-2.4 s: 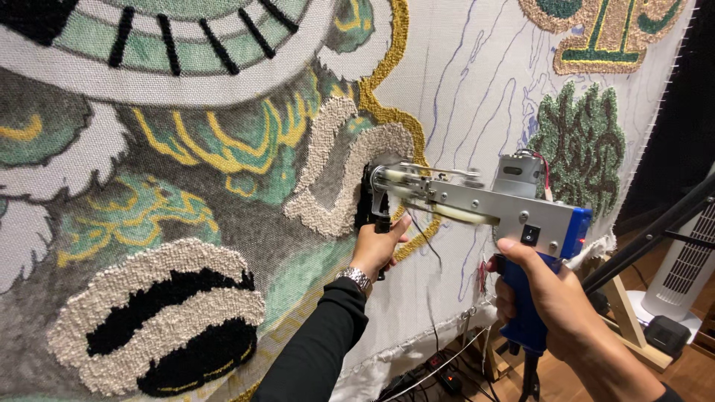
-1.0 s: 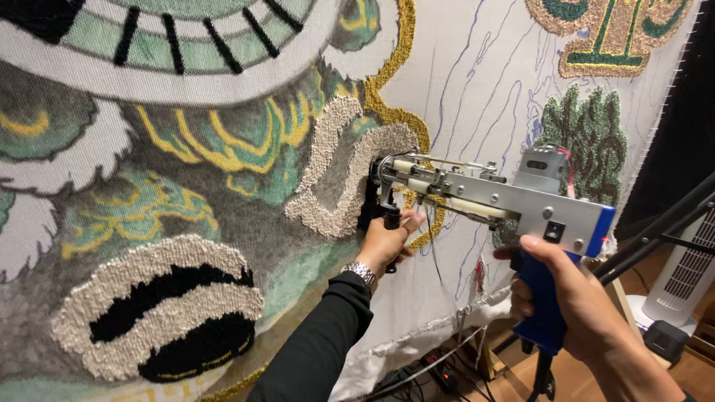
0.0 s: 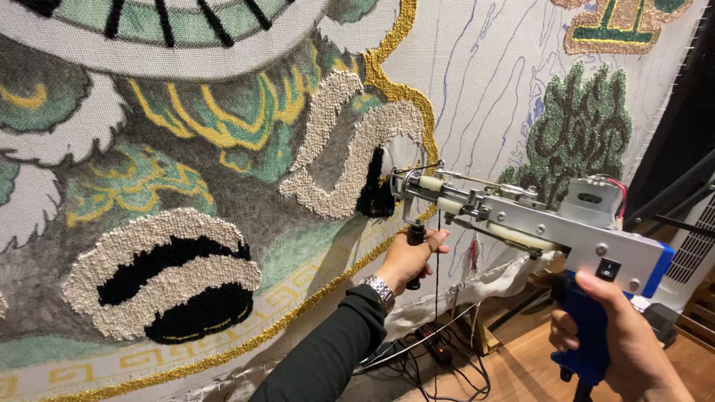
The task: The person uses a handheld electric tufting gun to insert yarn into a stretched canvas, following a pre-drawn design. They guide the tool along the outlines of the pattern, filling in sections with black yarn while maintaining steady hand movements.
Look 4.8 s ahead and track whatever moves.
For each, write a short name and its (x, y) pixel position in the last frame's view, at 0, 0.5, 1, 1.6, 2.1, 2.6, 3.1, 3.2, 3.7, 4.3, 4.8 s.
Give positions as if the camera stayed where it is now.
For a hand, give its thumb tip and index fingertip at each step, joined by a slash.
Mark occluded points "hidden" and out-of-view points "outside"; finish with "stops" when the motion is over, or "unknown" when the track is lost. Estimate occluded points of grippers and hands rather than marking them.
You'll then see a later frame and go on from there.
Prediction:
silver and blue tufting gun: (564, 238) (545, 233) (545, 235) (540, 232) (493, 209) (494, 208) (490, 202) (490, 200) (494, 191) (497, 182) (503, 181)
left hand: (442, 235)/(445, 236) (431, 235)/(429, 237) (430, 238)/(430, 246) (428, 238)/(427, 242) (404, 218)/(406, 224) (403, 209)/(401, 215) (405, 203)/(402, 209) (405, 202)/(401, 210) (406, 191)/(401, 203) (405, 181)/(402, 196) (406, 179)/(403, 195)
right hand: (582, 274)/(564, 303) (559, 271)/(528, 286) (558, 268)/(524, 280) (550, 267)/(538, 295) (490, 243)/(487, 267) (487, 239)/(471, 260) (484, 233)/(477, 256) (484, 232)/(476, 255) (487, 224)/(479, 244) (487, 213)/(476, 238) (495, 213)/(480, 238)

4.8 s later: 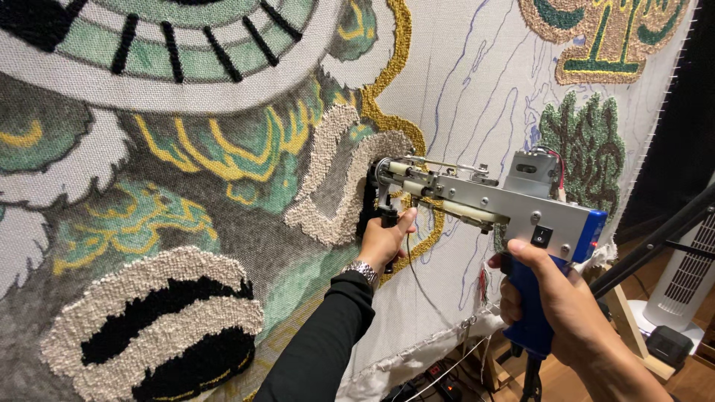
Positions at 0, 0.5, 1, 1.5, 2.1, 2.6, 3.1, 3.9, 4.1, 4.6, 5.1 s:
silver and blue tufting gun: (515, 210) (547, 226) (617, 261) (579, 267) (566, 266) (553, 262) (510, 259) (508, 250) (506, 247) (505, 240) (502, 234)
left hand: (414, 210)/(410, 225) (435, 227)/(430, 223) (475, 254)/(469, 261) (454, 269)/(454, 274) (446, 270)/(447, 276) (438, 265)/(438, 268) (421, 258)/(420, 262) (416, 256)/(416, 263) (415, 254)/(412, 257) (409, 241)/(407, 245) (406, 238)/(403, 246)
right hand: (515, 244)/(500, 270) (555, 265)/(546, 293) (638, 308)/(587, 302) (599, 308)/(576, 322) (586, 304)/(552, 315) (569, 298)/(539, 315) (519, 295)/(515, 321) (513, 282)/(498, 308) (510, 279)/(491, 304) (508, 273)/(492, 298) (501, 266)/(484, 293)

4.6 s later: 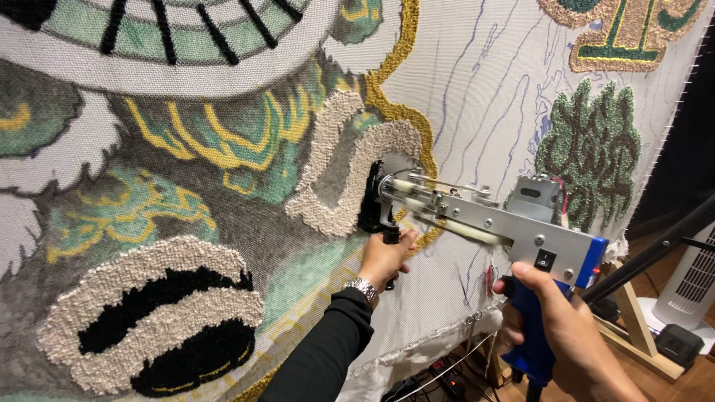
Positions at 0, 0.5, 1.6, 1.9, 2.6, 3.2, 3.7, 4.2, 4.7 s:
silver and blue tufting gun: (517, 231) (514, 225) (518, 210) (523, 206) (521, 204) (602, 243) (650, 249) (625, 256) (664, 241)
left hand: (415, 231)/(413, 235) (412, 227)/(408, 236) (416, 208)/(409, 224) (416, 204)/(410, 220) (416, 201)/(411, 220) (461, 236)/(461, 231) (491, 247)/(486, 251) (476, 262)/(470, 255) (442, 222)/(394, 179)
right hand: (520, 267)/(502, 292) (513, 259)/(494, 286) (516, 247)/(491, 271) (521, 243)/(493, 267) (519, 243)/(495, 265) (616, 289)/(570, 289) (670, 299)/(614, 298) (648, 301)/(594, 304) (696, 293)/(618, 292)

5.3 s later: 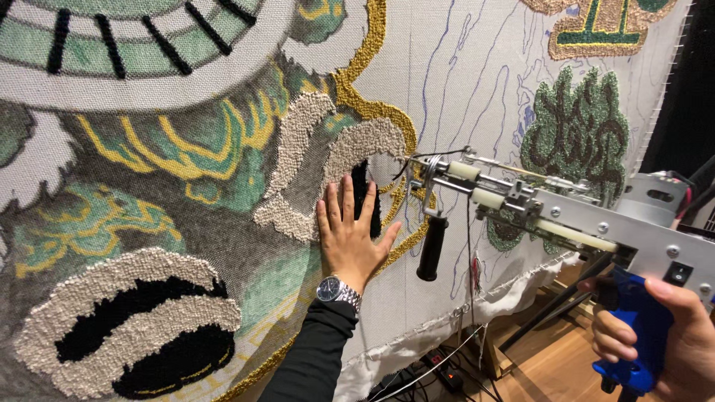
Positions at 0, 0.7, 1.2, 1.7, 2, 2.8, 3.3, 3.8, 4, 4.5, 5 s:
silver and blue tufting gun: (623, 233) (575, 247) (567, 251) (571, 247) (558, 244) (539, 240) stops
left hand: (397, 223)/(372, 180) (431, 270)/(420, 253) (432, 267)/(429, 270) (434, 274)/(429, 280) (431, 267)/(424, 277) (418, 263)/(410, 272) (422, 261)/(412, 268) stops
right hand: (653, 285)/(581, 289) (600, 287)/(565, 304) (592, 290)/(556, 304) (601, 288)/(583, 312) (583, 286)/(562, 307) (558, 276)/(530, 291) (555, 273)/(534, 293) (551, 272)/(526, 291) (567, 276)/(541, 294) (566, 274)/(541, 292) (556, 273)/(530, 287)

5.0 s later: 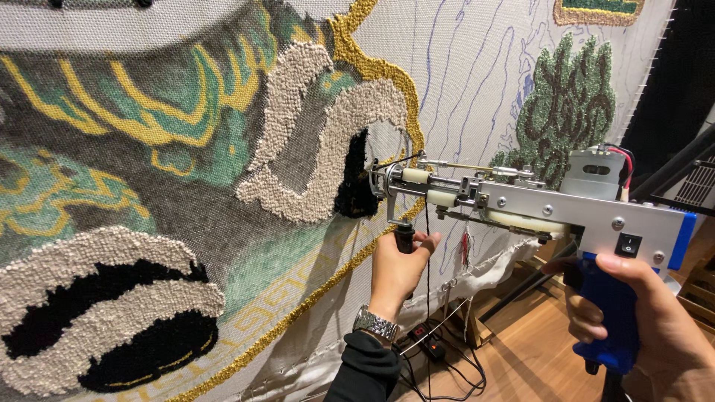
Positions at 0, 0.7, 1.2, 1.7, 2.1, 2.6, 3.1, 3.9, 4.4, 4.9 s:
silver and blue tufting gun: (578, 214) (587, 214) (596, 217) (585, 215) (576, 214) (574, 214) (572, 216) (535, 221) (503, 216) (499, 204)
left hand: (437, 237)/(425, 248) (445, 240)/(435, 246) (441, 234)/(439, 233) (432, 233)/(432, 232) (427, 230)/(426, 232) (425, 233)/(424, 233) (423, 233)/(423, 233) (404, 224)/(401, 228) (387, 219)/(389, 229) (382, 209)/(383, 225)
right hand: (599, 256)/(560, 270) (614, 259)/(571, 275) (627, 247)/(590, 271) (610, 240)/(568, 262) (604, 245)/(561, 270) (600, 239)/(551, 269) (599, 246)/(554, 273) (560, 262)/(536, 283) (511, 251)/(487, 285) (506, 242)/(481, 274)

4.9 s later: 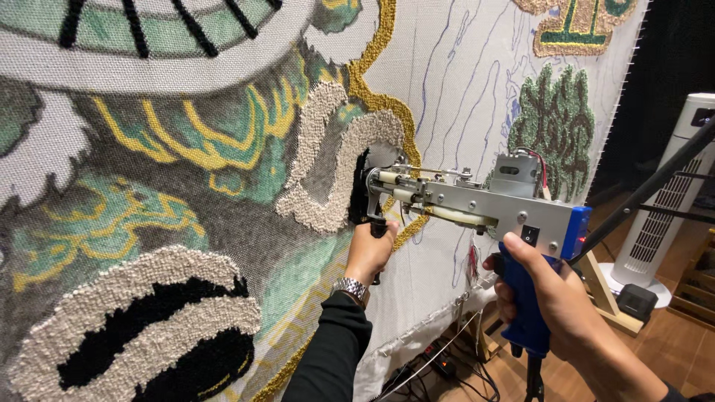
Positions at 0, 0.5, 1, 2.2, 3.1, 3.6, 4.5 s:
silver and blue tufting gun: (500, 210) (500, 200) (497, 185) (504, 174) (613, 206) (570, 219) (537, 214)
left hand: (397, 221)/(398, 236) (393, 218)/(393, 229) (392, 206)/(391, 214) (391, 194)/(389, 214) (464, 230)/(456, 232) (451, 242)/(451, 240) (435, 240)/(433, 240)
right hand: (512, 239)/(493, 268) (507, 229)/(491, 260) (507, 214)/(488, 248) (513, 202)/(485, 238) (655, 243)/(584, 260) (606, 255)/(558, 271) (567, 246)/(530, 267)

